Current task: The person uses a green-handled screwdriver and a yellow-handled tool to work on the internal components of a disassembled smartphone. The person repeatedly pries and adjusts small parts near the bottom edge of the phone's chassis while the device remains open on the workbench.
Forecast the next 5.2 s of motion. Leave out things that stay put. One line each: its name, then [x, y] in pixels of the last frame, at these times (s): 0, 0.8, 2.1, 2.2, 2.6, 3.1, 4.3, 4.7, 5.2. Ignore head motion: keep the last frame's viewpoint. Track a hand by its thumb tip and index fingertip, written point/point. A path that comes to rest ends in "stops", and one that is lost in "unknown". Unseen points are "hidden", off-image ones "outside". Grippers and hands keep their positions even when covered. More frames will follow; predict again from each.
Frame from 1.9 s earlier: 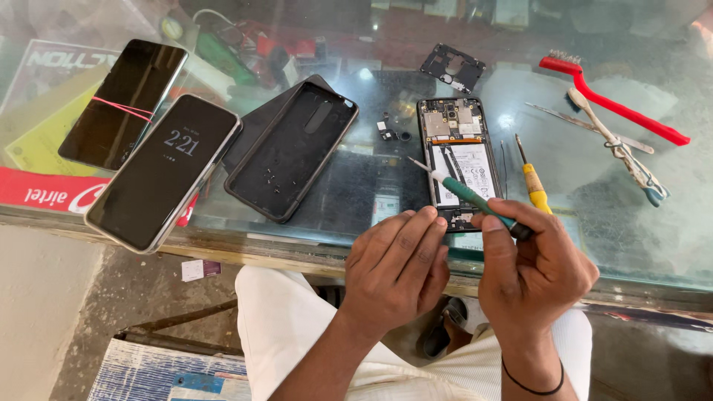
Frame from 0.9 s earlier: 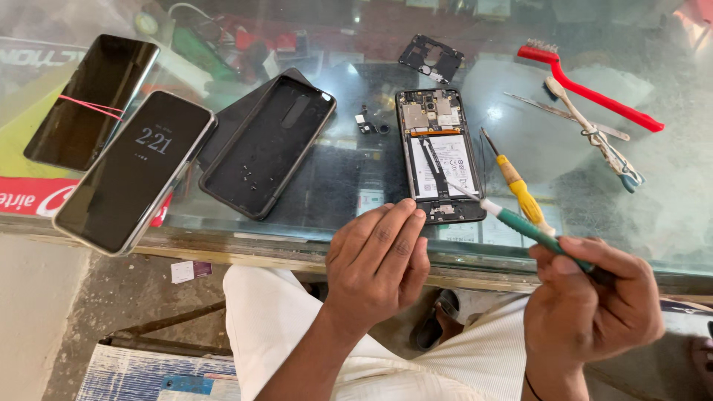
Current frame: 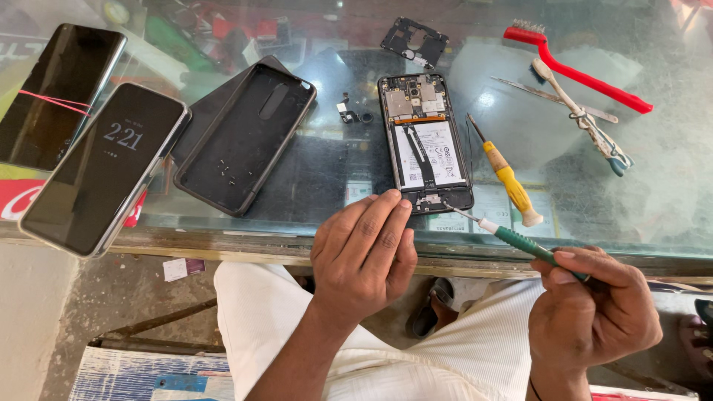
green-handled screwdriver: [517, 241] [515, 239] [516, 238] [514, 237] [513, 239] [514, 244] [589, 244] [593, 226] [561, 165]
left hand: [407, 228]/[405, 203] [430, 221]/[434, 197] [431, 221]/[432, 198] [430, 222]/[432, 198] [430, 223]/[434, 198] [429, 221]/[435, 199] [430, 211]/[435, 199] [428, 212]/[432, 197] [428, 211]/[429, 198]
right hand: [575, 266]/[567, 260] [570, 263]/[567, 261] [563, 258]/[557, 252] [561, 259]/[556, 252] [559, 260]/[555, 249] [556, 257]/[551, 253] [603, 257]/[624, 268] [603, 251]/[628, 259] [566, 190]/[582, 188]

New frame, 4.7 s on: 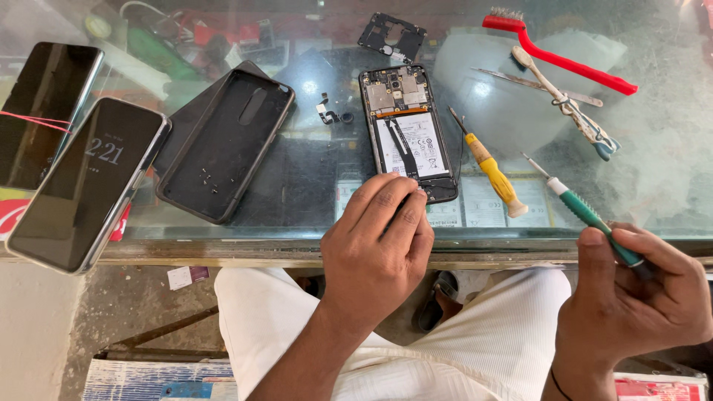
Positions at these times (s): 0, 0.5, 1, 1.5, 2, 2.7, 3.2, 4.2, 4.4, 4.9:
green-handled screwdriver: [584, 212] [548, 152] [531, 141] stops
yellow-handled screwdriver: [488, 165] [488, 165] [495, 160] [521, 142] [514, 151] [462, 155] [463, 144] [477, 157] [469, 166] [481, 161]
right hand: [599, 236]/[625, 242] [559, 176]/[574, 173] [509, 188]/[530, 170] [539, 145]/[608, 101] [524, 159]/[589, 107] [453, 172]/[501, 105] [447, 179]/[505, 100] [453, 182]/[557, 103] [457, 186]/[523, 108] [473, 188]/[547, 119]

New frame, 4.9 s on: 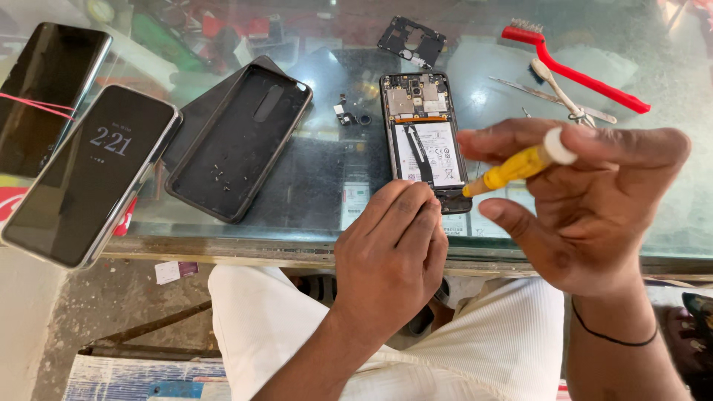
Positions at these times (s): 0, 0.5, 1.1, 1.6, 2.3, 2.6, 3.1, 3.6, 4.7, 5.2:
yellow-handled screwdriver: [507, 173] [508, 171] [517, 175] [520, 175] [501, 177] [498, 173] [517, 169] [562, 189] [496, 177] [610, 199]
right hand: [486, 198]/[570, 134] [474, 204]/[584, 130] [489, 196]/[563, 137] [479, 192]/[590, 134] [482, 181]/[561, 150] [463, 185]/[561, 140] [467, 187]/[574, 150] [512, 186]/[647, 168] [444, 192]/[556, 139] [582, 199]/[664, 203]

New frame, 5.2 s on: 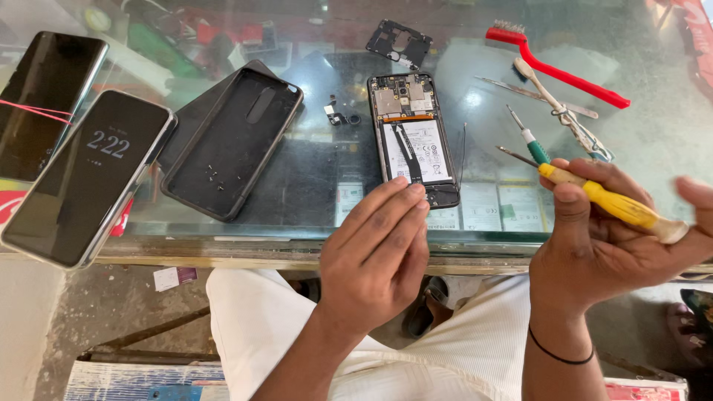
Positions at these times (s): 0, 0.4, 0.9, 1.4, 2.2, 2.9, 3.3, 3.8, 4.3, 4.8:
green-handled screwdriver: [538, 153] [538, 153] [538, 153] [538, 153] [438, 188] [401, 185] [395, 186] [416, 191] [420, 192] [425, 185]
yellow-handled screwdriver: [594, 192] [587, 190] [501, 175] [495, 167] stops
left hand: [420, 224]/[421, 207] [386, 231]/[384, 210] [400, 235]/[400, 210] [403, 228]/[402, 206] [401, 244]/[401, 208] [411, 246]/[411, 209] [411, 245]/[409, 207] [355, 183]/[336, 145] [354, 172]/[348, 157] [336, 164]/[342, 150]
right hand: [569, 193]/[647, 195] [573, 193]/[634, 202] [495, 189]/[489, 181] [562, 189]/[582, 169] [474, 198]/[485, 191] [440, 200]/[445, 191] [434, 203]/[433, 193] [452, 199]/[460, 187] [454, 201]/[460, 188] [461, 197]/[469, 190]

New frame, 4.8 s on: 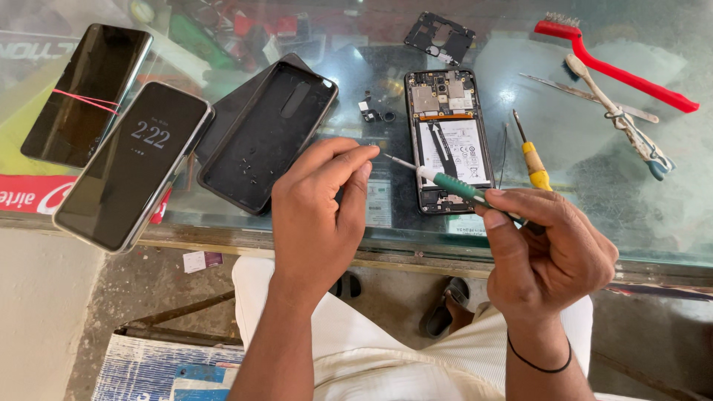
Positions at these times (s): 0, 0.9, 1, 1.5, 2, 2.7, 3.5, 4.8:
green-handled screwdriver: [459, 188] [432, 176] [428, 176] [461, 186] [513, 249] [503, 252] [539, 253] [450, 125]
left hand: [366, 161]/[373, 146] [363, 165]/[360, 152] [361, 165]/[361, 154] [364, 162]/[363, 153] [425, 224]/[422, 205] [423, 229]/[426, 206] [419, 222]/[420, 204] [436, 241]/[433, 209]
right hand: [494, 201]/[503, 194] [455, 194]/[456, 183] [451, 197]/[452, 183] [494, 202]/[502, 189] [551, 266]/[552, 261] [543, 271]/[549, 259] [583, 280]/[579, 274] [474, 137]/[477, 119]

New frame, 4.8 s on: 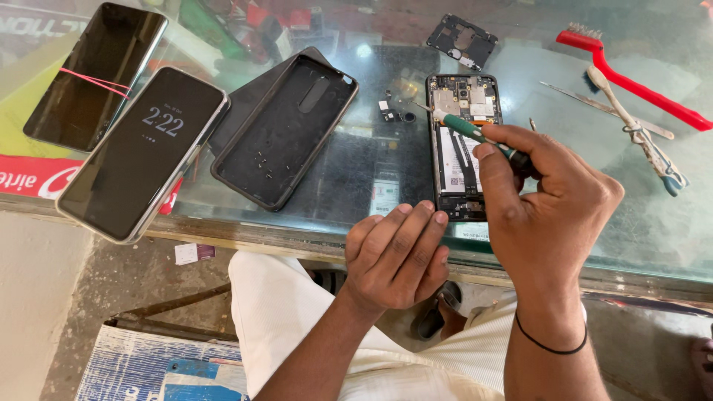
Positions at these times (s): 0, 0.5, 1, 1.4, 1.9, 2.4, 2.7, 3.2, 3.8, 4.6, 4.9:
green-handled screwdriver: [468, 129] [482, 142] [526, 251] [509, 253] [509, 256] [523, 258] [528, 236] [517, 232] stops
left hand: [443, 246]/[441, 213] [439, 245]/[438, 211] [433, 239]/[423, 207] [432, 229]/[428, 199] [434, 231]/[430, 210] [429, 233]/[432, 214] [429, 233]/[433, 215] [436, 230]/[437, 218] [430, 227]/[431, 217] stops
right hand: [490, 143]/[495, 125] [505, 157]/[515, 143] [565, 269]/[565, 262] [552, 268]/[555, 262] [549, 263]/[553, 259] [569, 279]/[567, 268] [566, 266]/[572, 262] [544, 256]/[552, 254] [546, 259]/[554, 253] [546, 253]/[553, 249] [542, 254]/[551, 250]

